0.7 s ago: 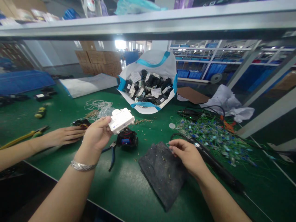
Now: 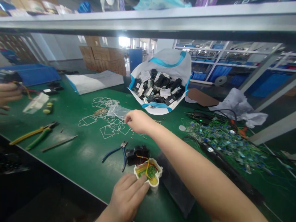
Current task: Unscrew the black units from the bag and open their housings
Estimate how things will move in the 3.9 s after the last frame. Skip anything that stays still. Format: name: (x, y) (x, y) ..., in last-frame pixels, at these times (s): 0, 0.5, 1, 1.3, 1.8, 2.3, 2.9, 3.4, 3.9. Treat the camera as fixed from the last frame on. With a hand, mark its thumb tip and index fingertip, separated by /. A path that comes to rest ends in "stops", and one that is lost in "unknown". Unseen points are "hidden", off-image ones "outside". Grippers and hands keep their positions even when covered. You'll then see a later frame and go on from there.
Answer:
black unit with white lid and circuit board: (146, 166) (146, 164) (160, 160) (159, 160) (159, 160) (159, 161) (159, 162) (161, 160) (163, 161)
black electric screwdriver: (229, 170) (229, 170) (229, 170) (229, 170) (222, 158) (221, 150) (218, 128) (214, 126) (190, 134)
left hand: (142, 190)/(150, 183) (144, 184)/(152, 177) (169, 177)/(176, 167) (168, 176)/(175, 163) (168, 177)/(176, 167) (172, 178)/(175, 172) (175, 179)/(176, 174) (175, 178)/(179, 174) (175, 177)/(179, 174)
right hand: (130, 123)/(124, 122) (166, 135)/(164, 127) (219, 194)/(209, 187) (213, 201)/(206, 187) (221, 165)/(223, 157) unknown

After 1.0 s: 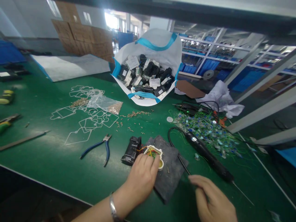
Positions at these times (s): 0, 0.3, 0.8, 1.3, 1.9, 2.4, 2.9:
black electric screwdriver: (210, 157) (210, 157) (203, 146) (203, 139) (203, 117) (199, 115) (176, 125)
left hand: (153, 168)/(160, 157) (152, 167)/(160, 154) (152, 167)/(160, 157) (156, 168)/(160, 162) (158, 169)/(160, 164) (159, 169)/(162, 165) (159, 168)/(163, 164)
right hand: (198, 179)/(190, 173) (192, 186)/(188, 174) (202, 152)/(204, 145) unknown

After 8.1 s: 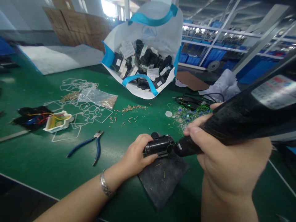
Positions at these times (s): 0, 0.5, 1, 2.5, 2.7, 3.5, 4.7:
black unit with white lid and circuit board: (159, 146) (160, 147) (161, 145) (174, 161) (171, 159) (172, 160) (164, 155)
black electric screwdriver: hidden (226, 113) hidden hidden (254, 128) hidden hidden
left hand: (154, 154)/(154, 142) (157, 161)/(157, 140) (156, 157)/(158, 140) (161, 172)/(169, 166) (163, 175)/(164, 164) (165, 177)/(167, 162) (166, 180)/(175, 165)

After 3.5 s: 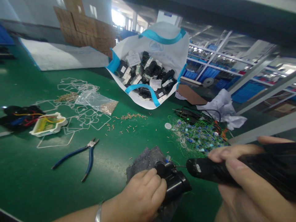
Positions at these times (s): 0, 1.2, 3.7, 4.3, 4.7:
black unit with white lid and circuit board: (172, 182) (164, 175) (173, 182) (158, 155) (154, 153)
black electric screwdriver: hidden hidden (254, 179) (259, 195) (259, 195)
left hand: (163, 202)/(166, 183) (166, 207)/(175, 188) (171, 199)/(166, 177) (158, 163)/(155, 153) (155, 161)/(151, 152)

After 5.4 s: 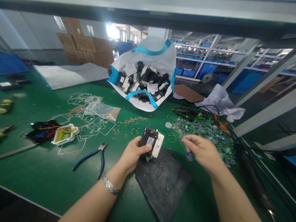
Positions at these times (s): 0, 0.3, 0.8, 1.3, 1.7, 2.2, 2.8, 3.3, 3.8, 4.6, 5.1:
black unit with white lid and circuit board: (152, 142) (151, 141) (149, 140) (148, 143) (149, 142) (148, 142) (144, 139) (157, 152) (156, 153) (153, 149) (150, 148)
thin white gasket: hidden hidden hidden hidden hidden hidden hidden hidden (161, 143) (174, 139) (162, 159)
small blue seal on wire: (149, 158) (152, 157) (156, 153) (160, 150) (162, 149) (161, 148) (197, 134) hidden hidden hidden hidden
left hand: (153, 146)/(150, 140) (152, 141)/(151, 138) (153, 142)/(150, 139) (152, 143)/(152, 141) (155, 144)/(153, 139) (155, 144)/(152, 139) (147, 140)/(147, 137) (162, 159)/(162, 146) (152, 147)/(154, 143) (149, 147)/(148, 138) (142, 142)/(137, 130)
right hand: (184, 140)/(184, 146) (190, 140)/(194, 133) (158, 154)/(163, 155) (161, 151)/(162, 150) (161, 149)/(164, 149) (162, 150)/(161, 154) (197, 135)/(198, 133) (162, 153)/(161, 135) (175, 161)/(169, 144) (183, 136)/(185, 140) (168, 151)/(171, 156)

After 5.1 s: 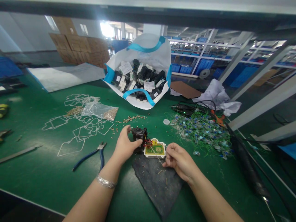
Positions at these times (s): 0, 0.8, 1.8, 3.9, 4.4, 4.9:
black unit with white lid and circuit board: (148, 145) (149, 142) (146, 134) (156, 158) (156, 156) (153, 156)
black electric screwdriver: (247, 165) (247, 165) (247, 165) hidden hidden (241, 137)
thin white gasket: (160, 155) hidden (153, 158) hidden hidden hidden
left hand: (140, 139)/(134, 128) (165, 157)/(162, 159) (135, 132)/(138, 129) (154, 164)/(152, 154) (162, 178)/(166, 172) (154, 167)/(153, 172)
right hand: (165, 146)/(168, 151) (167, 144)/(169, 150) (158, 152)/(160, 152) unknown

